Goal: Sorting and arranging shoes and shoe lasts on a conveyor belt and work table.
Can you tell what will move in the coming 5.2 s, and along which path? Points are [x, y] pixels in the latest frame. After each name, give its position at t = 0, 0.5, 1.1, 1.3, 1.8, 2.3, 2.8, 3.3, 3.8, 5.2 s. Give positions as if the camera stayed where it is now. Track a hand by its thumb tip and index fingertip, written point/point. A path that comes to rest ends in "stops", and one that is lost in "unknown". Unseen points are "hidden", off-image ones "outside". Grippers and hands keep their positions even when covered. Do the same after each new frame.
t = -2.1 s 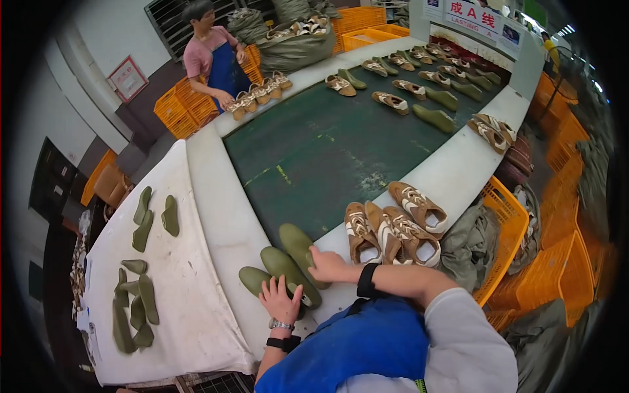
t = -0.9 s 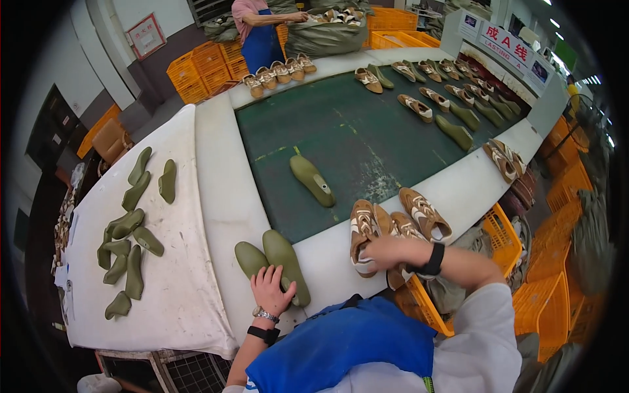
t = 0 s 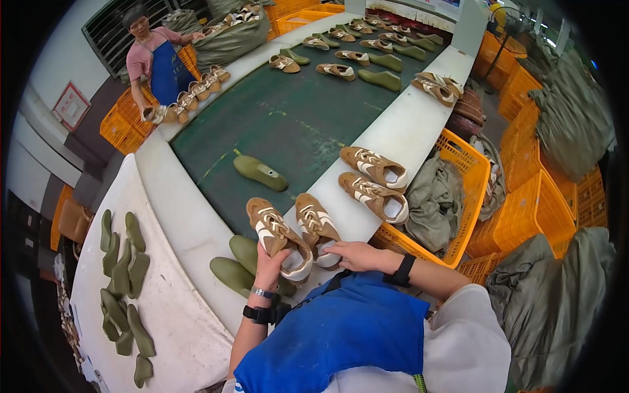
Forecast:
green shoe last: [245, 252] [245, 252] [245, 252] [245, 252] [245, 252] [245, 252] [245, 252] [252, 266] [247, 262] [232, 255]
green shoe last: [233, 275] [233, 275] [233, 275] [233, 275] [233, 275] [233, 275] [240, 271] [254, 274] stops
green shoe last: hidden hidden hidden hidden hidden [175, 316] [175, 316] [173, 313] [217, 294] [225, 279]
brown and white sneaker: [278, 237] [265, 223] [232, 264] [236, 228] [229, 159] [226, 145] stops
brown and white sneaker: hidden hidden hidden hidden hidden hidden [165, 209] [165, 209] [165, 209] [261, 256]
left hand: [288, 252]/[273, 234] [279, 252]/[244, 226] [254, 257]/[241, 248] [258, 253]/[238, 243] [280, 286]/[258, 281] [278, 288]/[258, 283] [262, 283]/[257, 274] [196, 317]/[168, 309] [226, 302]/[223, 302] [220, 264]/[216, 247]
right hand: [340, 264]/[325, 251] [297, 239]/[280, 218] [299, 282]/[286, 268] [289, 230]/[275, 217] [241, 174]/[242, 166] [243, 180]/[236, 180] [282, 294]/[270, 282] [287, 289]/[283, 279] [287, 291]/[282, 281] [299, 271]/[300, 257]

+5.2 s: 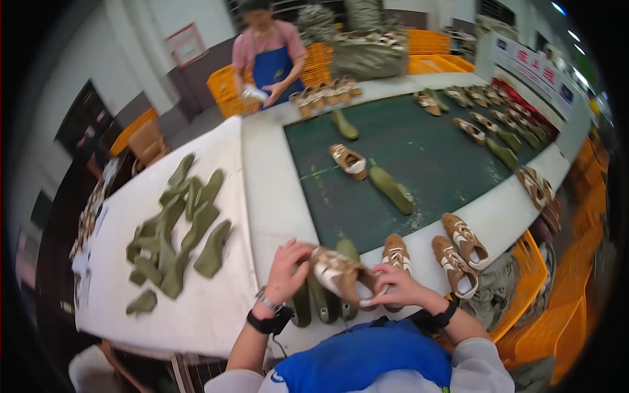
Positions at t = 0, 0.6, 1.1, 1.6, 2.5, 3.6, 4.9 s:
green shoe last: [348, 255] [348, 255] [333, 258] [334, 203] [353, 210] stops
brown and white sneaker: [396, 261] [396, 261] [396, 261] [396, 261] [389, 278] [319, 167] [319, 167]
brown and white sneaker: [344, 276] [417, 259] [421, 256] [421, 256] [421, 256] hidden [405, 276]
left hand: [306, 266]/[312, 251] [323, 297]/[306, 287] [321, 298]/[310, 292] [321, 301]/[309, 295] [315, 298]/[304, 292] [319, 308]/[309, 302] [307, 294]/[298, 291]
right hand: [373, 304]/[379, 293] [410, 273]/[413, 257] [342, 276]/[343, 274] [342, 233]/[340, 232] [383, 306]/[381, 295] [320, 197]/[315, 188] [406, 310]/[404, 300]

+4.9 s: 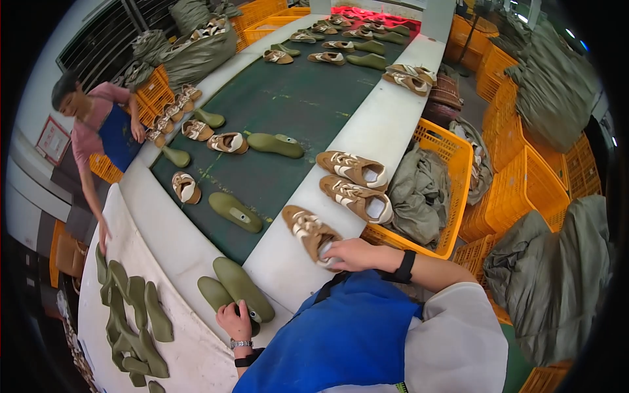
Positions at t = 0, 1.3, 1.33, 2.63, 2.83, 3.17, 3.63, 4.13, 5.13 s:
green shoe last: hidden hidden hidden [181, 328] [181, 328] [181, 328] [182, 325] [209, 333] [219, 337]
brown and white sneaker: [352, 169] [281, 241] [284, 241] [300, 216] [334, 201] [327, 204] hidden hidden hidden
brown and white sneaker: [313, 235] hidden hidden [279, 263] stops
left hand: [242, 303]/[235, 305] [275, 268]/[256, 239] [275, 270]/[257, 242] [271, 292]/[242, 280] [250, 311]/[223, 307] [262, 309]/[234, 303] [187, 302]/[180, 310] [231, 324]/[230, 324] [251, 330]/[247, 329]
right hand: [333, 266]/[325, 257] [299, 303]/[303, 293] [298, 301]/[300, 291] [309, 216]/[301, 217] [337, 200]/[330, 199] [308, 202]/[300, 198] [253, 257]/[245, 256] [229, 258]/[223, 260] [212, 294]/[206, 287]

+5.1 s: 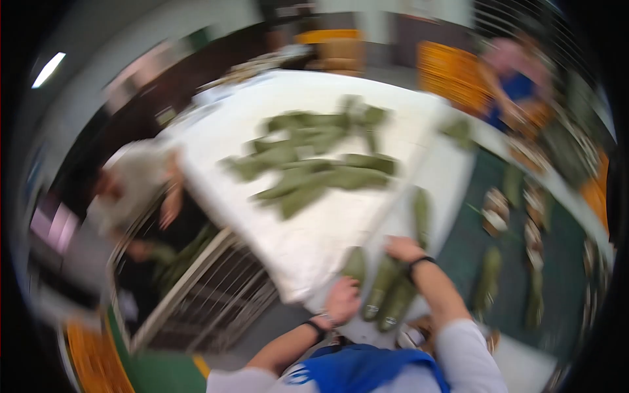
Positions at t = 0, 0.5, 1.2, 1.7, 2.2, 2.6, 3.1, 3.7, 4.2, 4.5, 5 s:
green shoe last: [421, 216] [421, 216] [450, 237] [458, 241] [464, 260] stops
left hand: [357, 297]/[357, 293] [347, 299]/[348, 297] [346, 295]/[347, 292] [338, 281]/[340, 279] [355, 275]/[357, 267] [410, 307]/[417, 304] [427, 352]/[437, 349] [424, 352]/[434, 348] [380, 322]/[389, 310] [374, 314]/[381, 303] [394, 313]/[408, 303]
right hand: [385, 248]/[390, 239] [394, 235]/[399, 225] [447, 245]/[456, 235] [443, 256]/[447, 243] [486, 389]/[487, 385] outside outside outside [484, 366]/[491, 358] [452, 342]/[455, 336] [439, 348]/[449, 340]

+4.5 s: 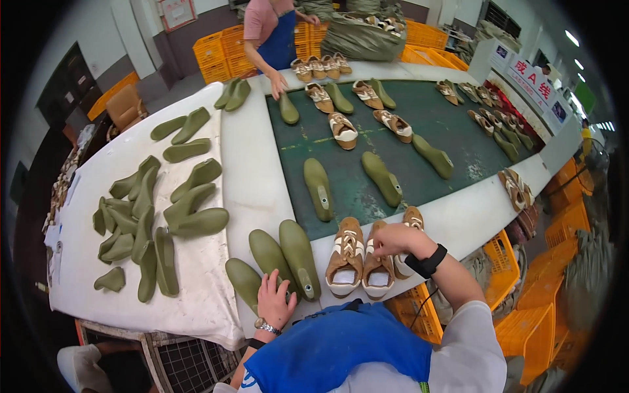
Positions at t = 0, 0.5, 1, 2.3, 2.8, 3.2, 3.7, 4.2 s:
brown and white sneaker: [378, 261] [374, 253] [373, 251] [344, 189] [292, 155] [301, 148] stops
left hand: [292, 295]/[287, 283] [302, 281]/[302, 265] [357, 267]/[365, 247] [281, 285]/[268, 272] [282, 292]/[271, 289] [281, 287]/[272, 288] [272, 281]/[269, 282] [249, 203]/[239, 183]
right hand: [375, 253]/[373, 246] [374, 265]/[373, 252] [375, 271]/[379, 254] [363, 209]/[356, 193] [302, 163]/[295, 155] [326, 178]/[316, 175] [341, 287]/[327, 282] [356, 280]/[346, 269]

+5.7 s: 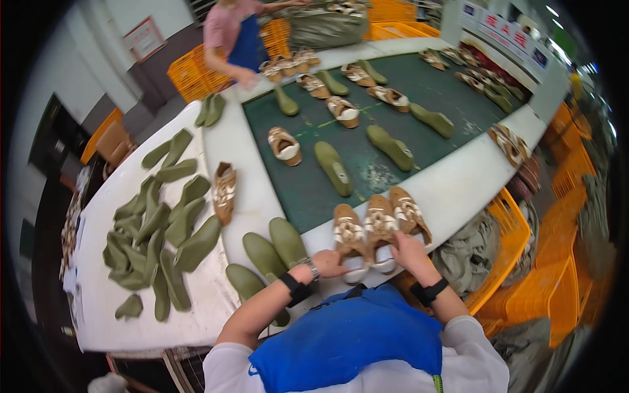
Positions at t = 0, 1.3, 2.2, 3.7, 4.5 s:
green shoe last: [289, 245] [289, 245] [289, 245] [298, 242] [296, 203]
green shoe last: [199, 244] [199, 244] [199, 244] [199, 239] [235, 285]
brown and white sneaker: [381, 231] hidden [393, 210] stops
brown and white sneaker: [224, 192] [327, 237] [343, 216] [335, 239] [335, 239]
left hand: [345, 269]/[336, 264] [255, 211]/[258, 214] [337, 245]/[328, 212] [199, 254]/[182, 239] [248, 300]/[234, 300]
right hand: [393, 247]/[395, 233] [374, 205]/[366, 199] [359, 236]/[356, 199] [306, 274]/[304, 261] [299, 200]/[296, 199]

